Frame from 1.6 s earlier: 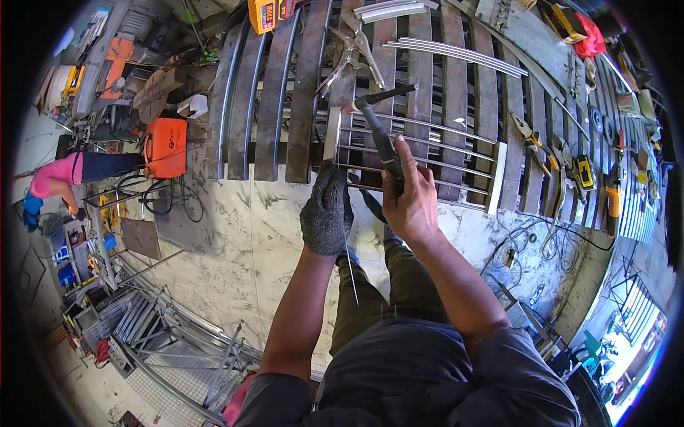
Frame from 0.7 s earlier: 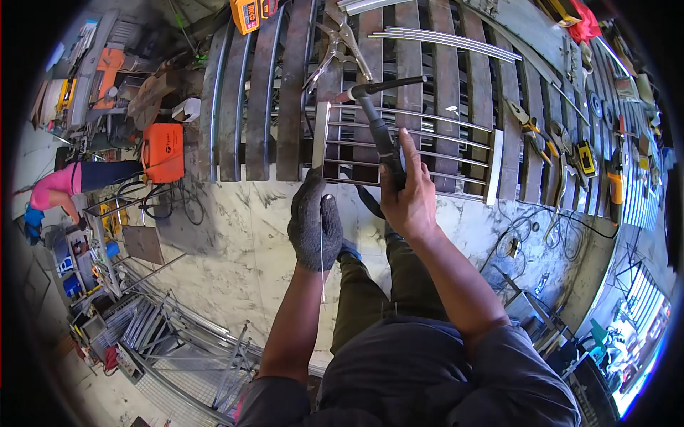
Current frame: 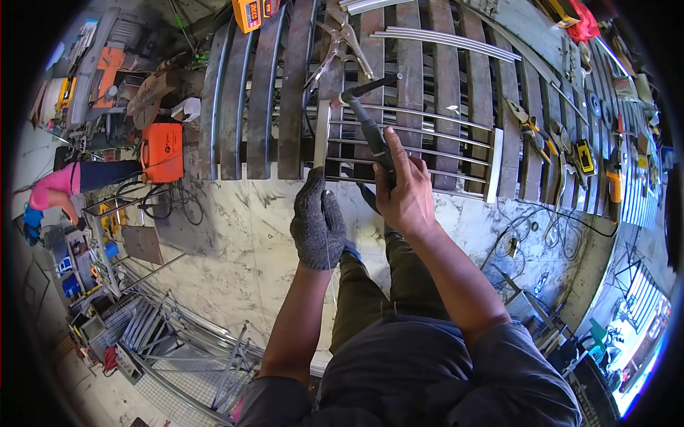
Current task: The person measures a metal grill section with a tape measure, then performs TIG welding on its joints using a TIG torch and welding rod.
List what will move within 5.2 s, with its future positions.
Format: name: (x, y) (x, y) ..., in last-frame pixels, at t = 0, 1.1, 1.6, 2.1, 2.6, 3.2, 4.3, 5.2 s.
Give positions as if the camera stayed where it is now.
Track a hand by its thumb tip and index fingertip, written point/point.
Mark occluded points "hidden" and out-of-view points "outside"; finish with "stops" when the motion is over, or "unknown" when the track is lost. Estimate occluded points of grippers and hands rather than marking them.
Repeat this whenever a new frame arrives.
TIG welding torch: (371, 131) (379, 147) (375, 140) stops
left hand: (328, 194)/(320, 174) (324, 210)/(320, 190) (325, 210)/(319, 189) (326, 211)/(320, 191) stops
right hand: (381, 170)/(393, 126) (388, 184)/(403, 144) (386, 182)/(402, 141) (387, 180)/(400, 139) (386, 180)/(396, 138) (387, 179)/(403, 137) (386, 180)/(403, 137) (387, 185)/(396, 138)

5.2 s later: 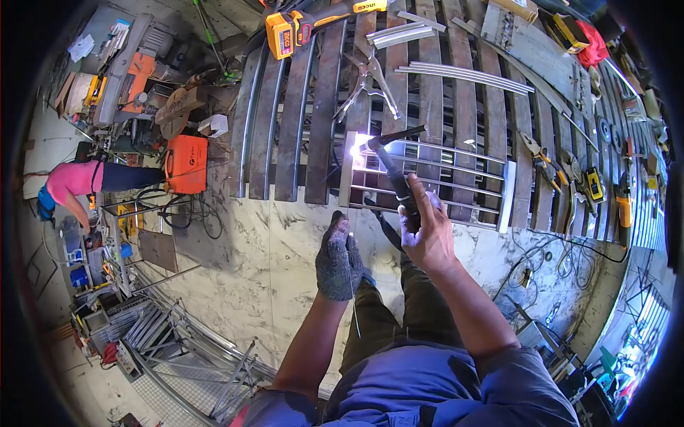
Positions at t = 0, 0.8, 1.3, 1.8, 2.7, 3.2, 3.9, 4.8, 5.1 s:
TIG welding torch: (395, 175) (396, 176) (396, 176) (395, 177) (397, 176) (394, 177) (407, 173) (431, 135) (425, 147)
thin welding filler rod: (347, 246) (348, 246) (349, 245) (349, 245) (349, 244) (349, 244) (344, 241) (329, 233) (321, 212)
metal grill section: (429, 178) (429, 178) (429, 178) (429, 178) (429, 178) (429, 178) (429, 178) (425, 130) (423, 129)
left hand: (349, 235)/(345, 222) (352, 240)/(335, 218) (349, 237)/(344, 219) (350, 237)/(344, 219) (350, 237)/(345, 219) (352, 236)/(343, 217) (347, 256)/(343, 234) (332, 224)/(333, 210) (325, 203)/(327, 189)
right hand: (407, 214)/(417, 171) (409, 225)/(414, 175) (406, 212)/(421, 174) (406, 213)/(417, 173) (407, 212)/(422, 173) (406, 215)/(414, 174) (414, 210)/(442, 176) (425, 168)/(452, 143) (424, 188)/(452, 156)

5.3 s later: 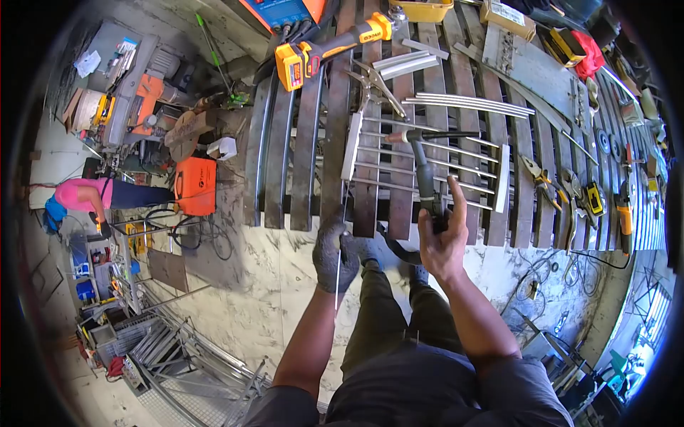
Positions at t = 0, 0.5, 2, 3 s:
TIG welding torch: (424, 173) (397, 171) (389, 170) (388, 170)
left hand: (345, 232)/(342, 221) (351, 224)/(353, 206) (347, 220)/(349, 212) (349, 218)/(350, 212)
right hand: (427, 213)/(453, 178) (399, 211)/(421, 177) (393, 215)/(403, 171) (393, 215)/(403, 170)

